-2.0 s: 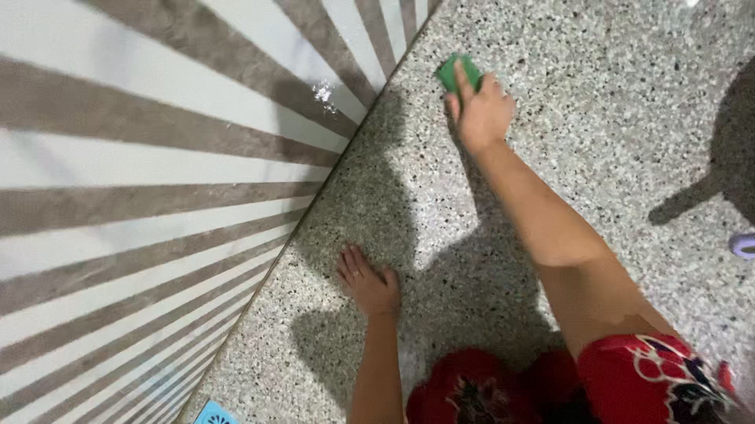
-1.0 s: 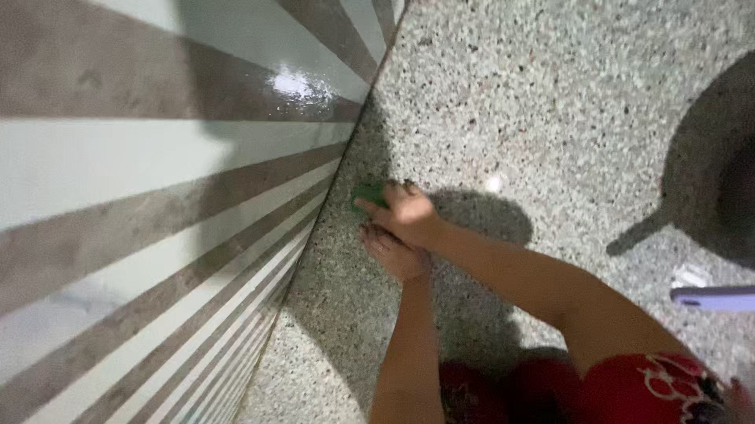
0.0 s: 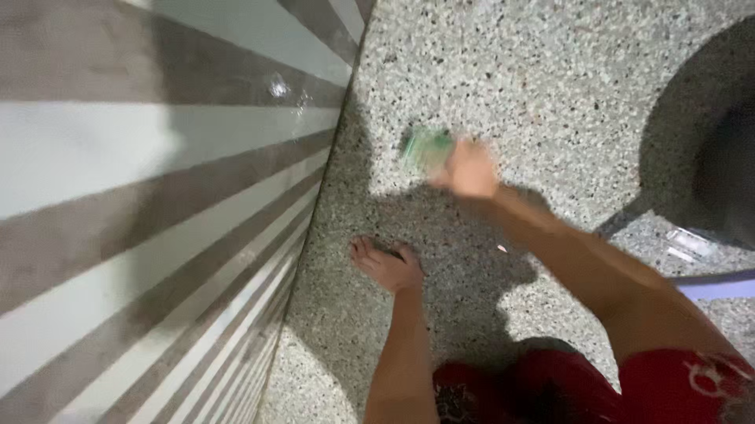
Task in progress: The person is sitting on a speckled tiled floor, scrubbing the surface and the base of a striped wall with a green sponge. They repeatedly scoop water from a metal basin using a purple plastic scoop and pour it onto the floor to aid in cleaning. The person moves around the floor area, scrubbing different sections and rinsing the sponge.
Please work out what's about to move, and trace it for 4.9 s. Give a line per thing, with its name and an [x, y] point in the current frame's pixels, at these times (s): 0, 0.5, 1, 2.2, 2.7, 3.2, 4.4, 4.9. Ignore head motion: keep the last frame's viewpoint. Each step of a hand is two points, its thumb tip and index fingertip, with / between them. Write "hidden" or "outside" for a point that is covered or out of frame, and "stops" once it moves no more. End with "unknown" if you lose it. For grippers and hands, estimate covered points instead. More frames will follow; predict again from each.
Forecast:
green scrub brush: [431, 152] [474, 81] [427, 55] [471, 212] [516, 192] [556, 167] [463, 200] [450, 210]
right hand: [432, 179]/[451, 147] [474, 100]/[482, 105] [418, 85]/[428, 71] [472, 208]/[482, 187] [518, 181]/[534, 187] [547, 171]/[549, 168] [470, 199]/[477, 181] [449, 208]/[461, 195]

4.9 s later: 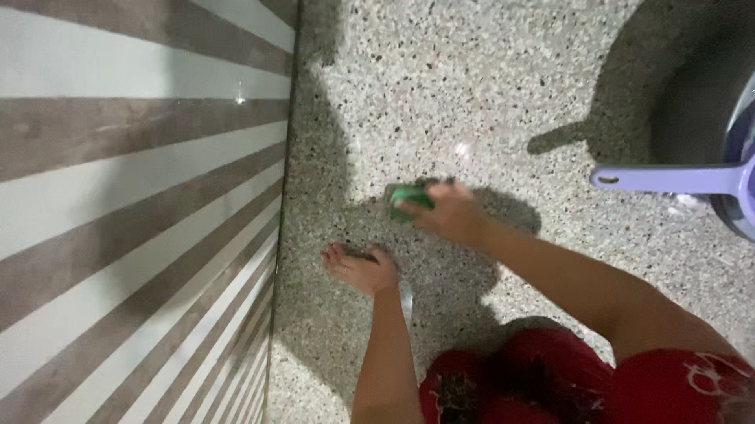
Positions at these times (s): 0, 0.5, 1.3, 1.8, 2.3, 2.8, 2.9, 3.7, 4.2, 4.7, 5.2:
green scrub brush: [414, 201] [463, 166] [483, 223] [493, 258] [475, 266] [403, 253] [398, 212] [415, 248] [456, 232] [519, 243] [552, 238]
left hand: [366, 243]/[332, 243] [366, 242]/[332, 241] [370, 242]/[339, 239] [395, 261]/[367, 252] [408, 327]/[386, 315] [396, 326]/[363, 319] [396, 327]/[362, 321] [398, 324]/[362, 324] [399, 322]/[361, 324] stops
right hand: [412, 201]/[423, 185] [470, 155]/[479, 157] [505, 220]/[485, 225] [503, 247]/[484, 250] [490, 263]/[470, 257] [415, 272]/[401, 268] [397, 251]/[392, 240] [425, 265]/[419, 263] [451, 264]/[453, 254] [507, 269]/[504, 260] [538, 277]/[540, 268]

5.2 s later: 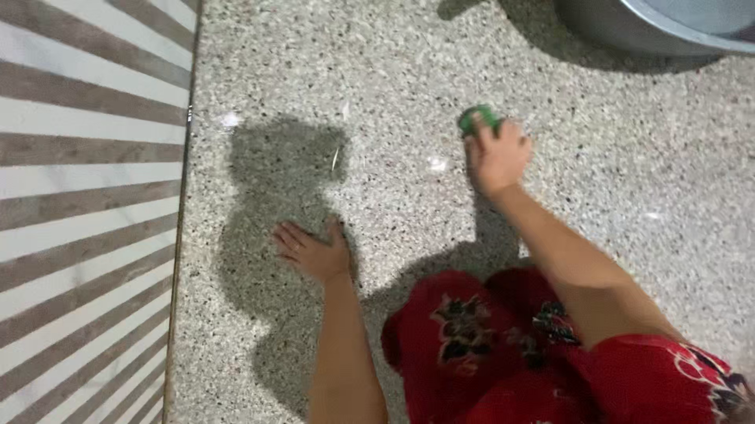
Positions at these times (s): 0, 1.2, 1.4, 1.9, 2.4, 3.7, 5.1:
green scrub brush: [480, 124] [542, 139] [541, 164] [541, 202] [561, 139] [566, 145] [566, 145]
left hand: [333, 220]/[282, 225] [429, 186]/[405, 165] [497, 160]/[469, 129] [499, 157]/[467, 133] [496, 156]/[470, 133] [494, 179]/[476, 151] [420, 155]/[387, 136]
right hand: [468, 159]/[469, 149] [529, 162]/[540, 144] [550, 157]/[555, 155] [542, 196]/[536, 187] [541, 153]/[550, 129] outside [691, 41]/[705, 31]

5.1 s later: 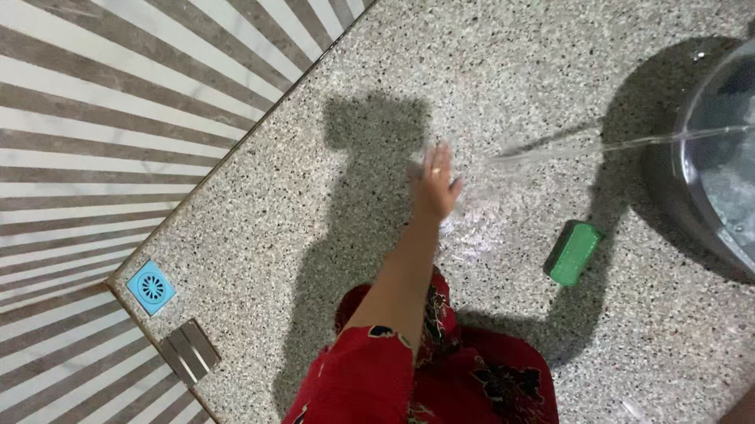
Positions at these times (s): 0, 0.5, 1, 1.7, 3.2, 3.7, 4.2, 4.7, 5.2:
green scrub brush: [574, 253] [578, 243] [491, 157] [334, 213] [270, 141] [293, 102] [284, 101] [305, 94] [322, 66]
left hand: [461, 183]/[447, 152] [347, 217]/[319, 200] [346, 208]/[318, 193] [293, 229]/[276, 216] [288, 228]/[275, 217] [291, 230]/[275, 216] [293, 231]/[275, 217] [292, 231]/[276, 217] [288, 227]/[273, 216]
right hand: [713, 231]/[732, 232] [633, 237]/[675, 241] [485, 162]/[505, 156] [335, 229]/[339, 209] [275, 148]/[276, 144] [286, 128]/[295, 119] [282, 122]/[280, 104] [300, 113]/[309, 101] [327, 84]/[334, 85]

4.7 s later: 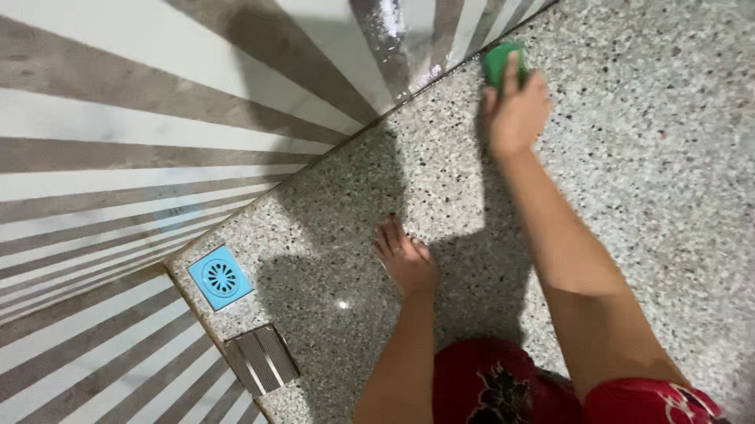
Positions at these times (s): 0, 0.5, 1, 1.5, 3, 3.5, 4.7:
green scrub brush: [506, 68] [531, 31] [468, 79] [384, 186] [453, 162] [397, 142] [259, 232]
left hand: [415, 241]/[395, 219] [414, 237]/[395, 218] [415, 237]/[396, 217] [416, 235]/[393, 216] [383, 280]/[362, 260] [354, 292]/[330, 278] [362, 291]/[336, 277]
right hand: [482, 94]/[499, 79] [521, 57]/[529, 59] [469, 94]/[474, 90] [413, 169]/[412, 162] [452, 170]/[470, 159] [391, 180]/[394, 165] [273, 234]/[274, 230]

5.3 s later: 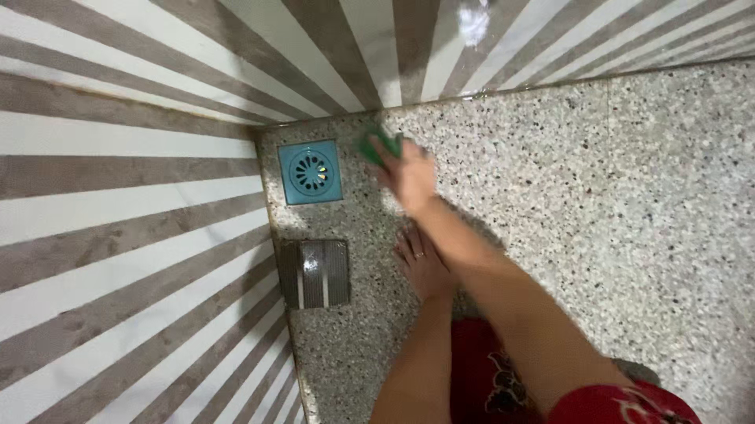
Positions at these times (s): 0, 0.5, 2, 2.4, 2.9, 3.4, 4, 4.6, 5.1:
green scrub brush: [382, 148] [432, 211] [741, 255] outside outside outside outside outside outside
left hand: [453, 250]/[418, 222] [435, 244]/[414, 223] [605, 225]/[602, 187] [654, 196]/[661, 160] outside outside outside outside outside
right hand: [386, 161]/[388, 142] [448, 205]/[457, 191] [720, 263]/[734, 256] outside outside outside outside outside outside

